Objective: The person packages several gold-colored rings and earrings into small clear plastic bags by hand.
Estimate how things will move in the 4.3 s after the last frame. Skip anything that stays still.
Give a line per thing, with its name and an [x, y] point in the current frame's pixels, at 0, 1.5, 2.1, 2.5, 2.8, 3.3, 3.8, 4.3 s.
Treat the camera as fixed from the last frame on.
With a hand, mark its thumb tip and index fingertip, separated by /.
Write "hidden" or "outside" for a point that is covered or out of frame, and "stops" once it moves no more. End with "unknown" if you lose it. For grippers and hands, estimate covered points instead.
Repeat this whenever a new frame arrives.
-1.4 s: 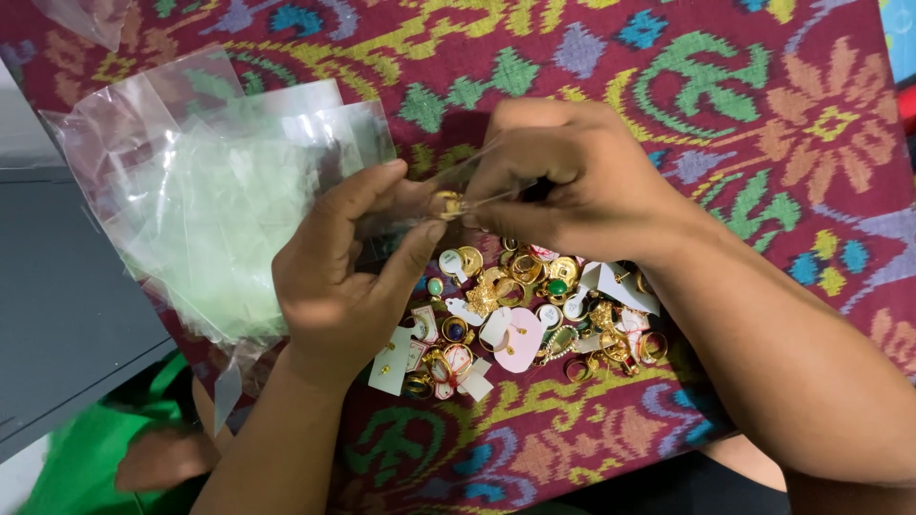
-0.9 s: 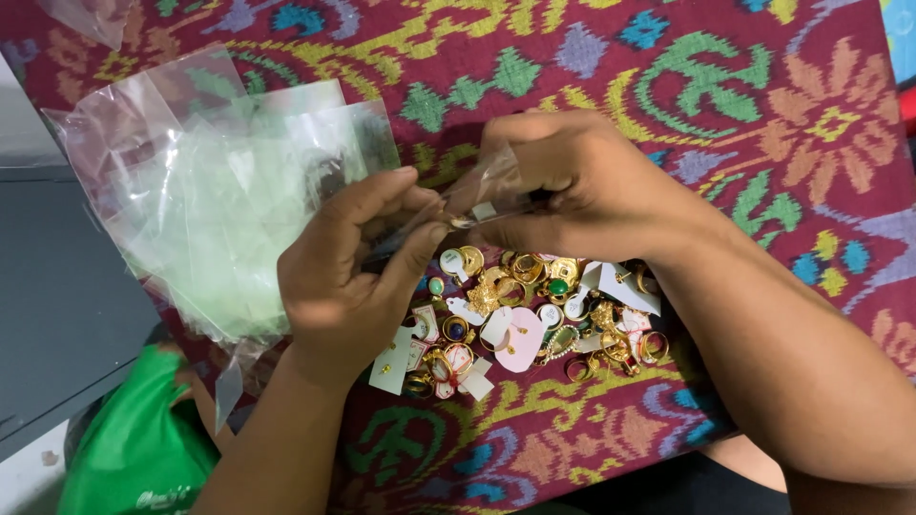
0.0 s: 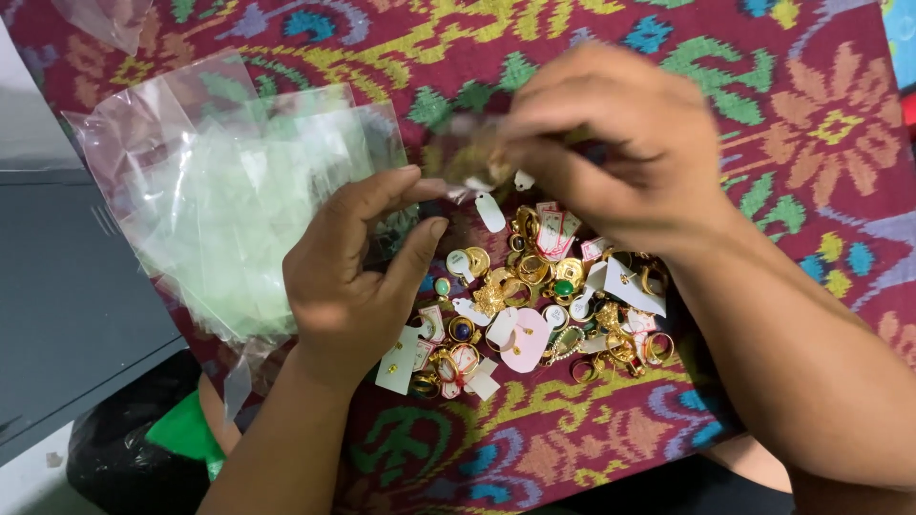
small clear plastic bag: [467, 154] [511, 40] [497, 81] hidden hidden hidden hidden hidden
gold ring with white tag: [479, 157] [521, 56] hidden hidden hidden hidden hidden hidden
pile of tagged gold jewelry: [530, 303] [530, 303] [530, 303] [530, 303] [530, 303] [530, 303] [530, 303] [551, 311]
left hand: [439, 227]/[401, 174] [438, 226]/[413, 185] [510, 189]/[514, 139] unknown
right hand: [505, 154]/[501, 137] [558, 42]/[555, 35] [531, 102]/[529, 87] [542, 94]/[541, 76] [538, 98]/[539, 84] [561, 148]/[552, 104] [550, 362]/[528, 218] [590, 286]/[573, 261]

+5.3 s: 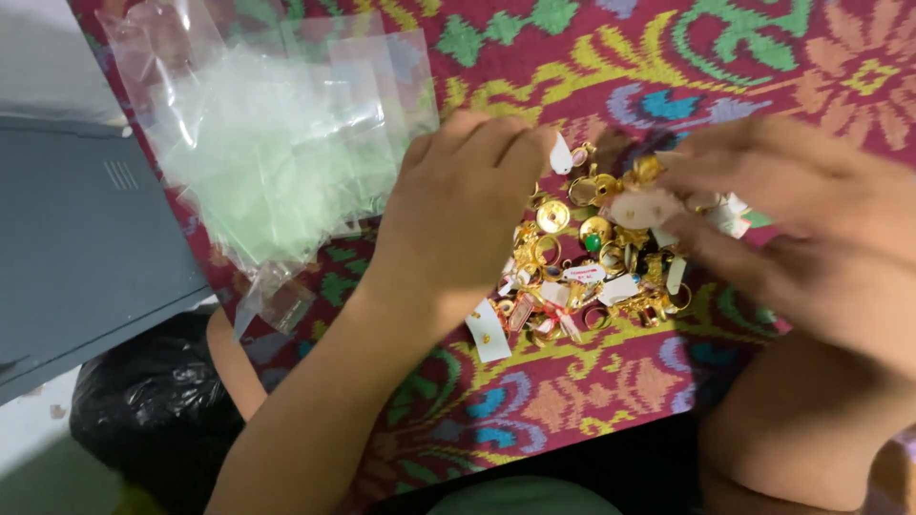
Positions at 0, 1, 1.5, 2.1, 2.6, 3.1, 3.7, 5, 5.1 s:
left hand: [529, 188]/[548, 135] [577, 161]/[586, 149] [434, 68]/[429, 21] [443, 122]/[462, 90] [455, 179]/[458, 134] [448, 189]/[452, 128] [469, 105]/[459, 117] [611, 234]/[633, 212] [599, 227]/[616, 212]
right hand: [681, 227]/[666, 183] [628, 272]/[593, 204] [662, 234]/[655, 209] [724, 193]/[680, 184] [710, 198]/[666, 186] [700, 200]/[661, 187] [683, 212]/[656, 196] [612, 253]/[641, 228] [620, 256]/[636, 228]

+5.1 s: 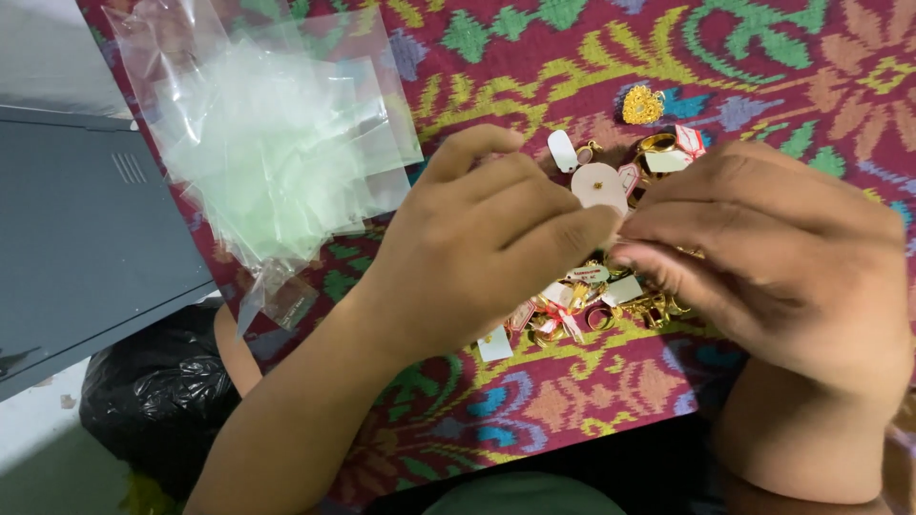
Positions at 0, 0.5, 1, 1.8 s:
small clear plastic bag: hidden [608, 215] [600, 230] [614, 249]
gold ring with white tag: hidden [690, 178] [674, 206] [648, 223]
left hand: [593, 231]/[611, 216] [565, 196]/[574, 181] [571, 208]/[582, 190] [572, 228]/[589, 216]
right hand: [617, 259]/[633, 231] [720, 208]/[732, 180] [707, 229]/[714, 218] [656, 285]/[648, 169]

